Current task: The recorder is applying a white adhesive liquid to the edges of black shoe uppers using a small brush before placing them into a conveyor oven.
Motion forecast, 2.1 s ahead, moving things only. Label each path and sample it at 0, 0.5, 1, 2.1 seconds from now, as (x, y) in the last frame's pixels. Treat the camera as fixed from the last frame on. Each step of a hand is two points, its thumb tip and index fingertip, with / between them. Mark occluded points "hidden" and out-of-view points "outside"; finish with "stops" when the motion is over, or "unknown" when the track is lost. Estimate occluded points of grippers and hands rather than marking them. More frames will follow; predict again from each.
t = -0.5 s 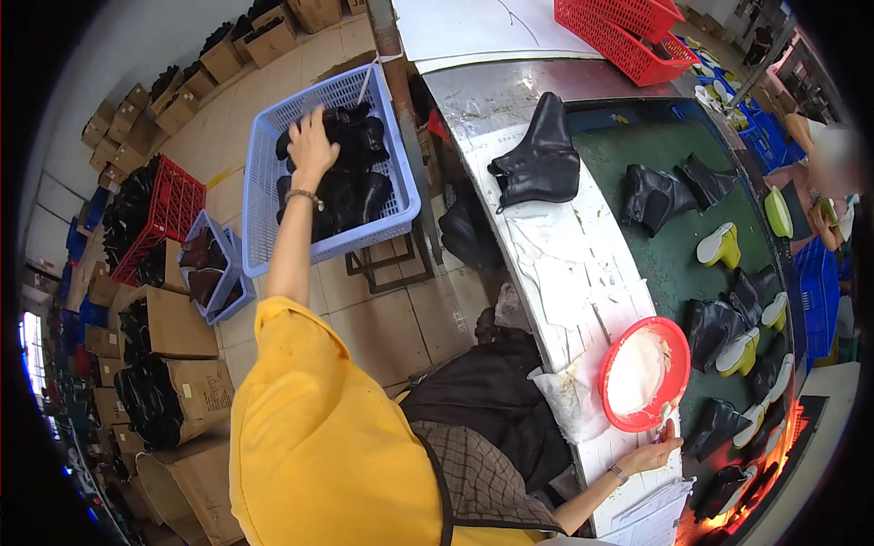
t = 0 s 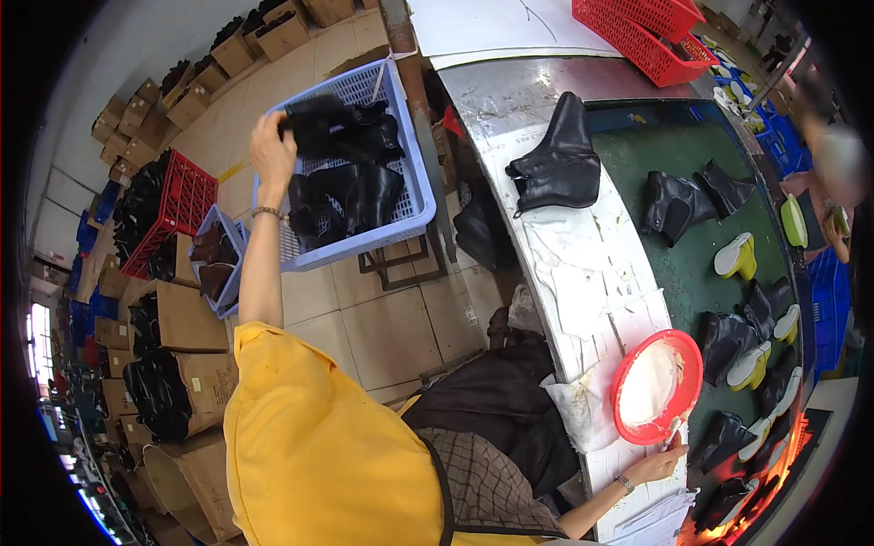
black ankle boot upper: (560, 164) (560, 164) (560, 164) (381, 164)
small white glue brush: (673, 433) (675, 431) (667, 429) (655, 427)
left hand: (288, 131)/(291, 117) (330, 162)/(329, 137) (520, 162)/(515, 127) (334, 142)/(356, 129)

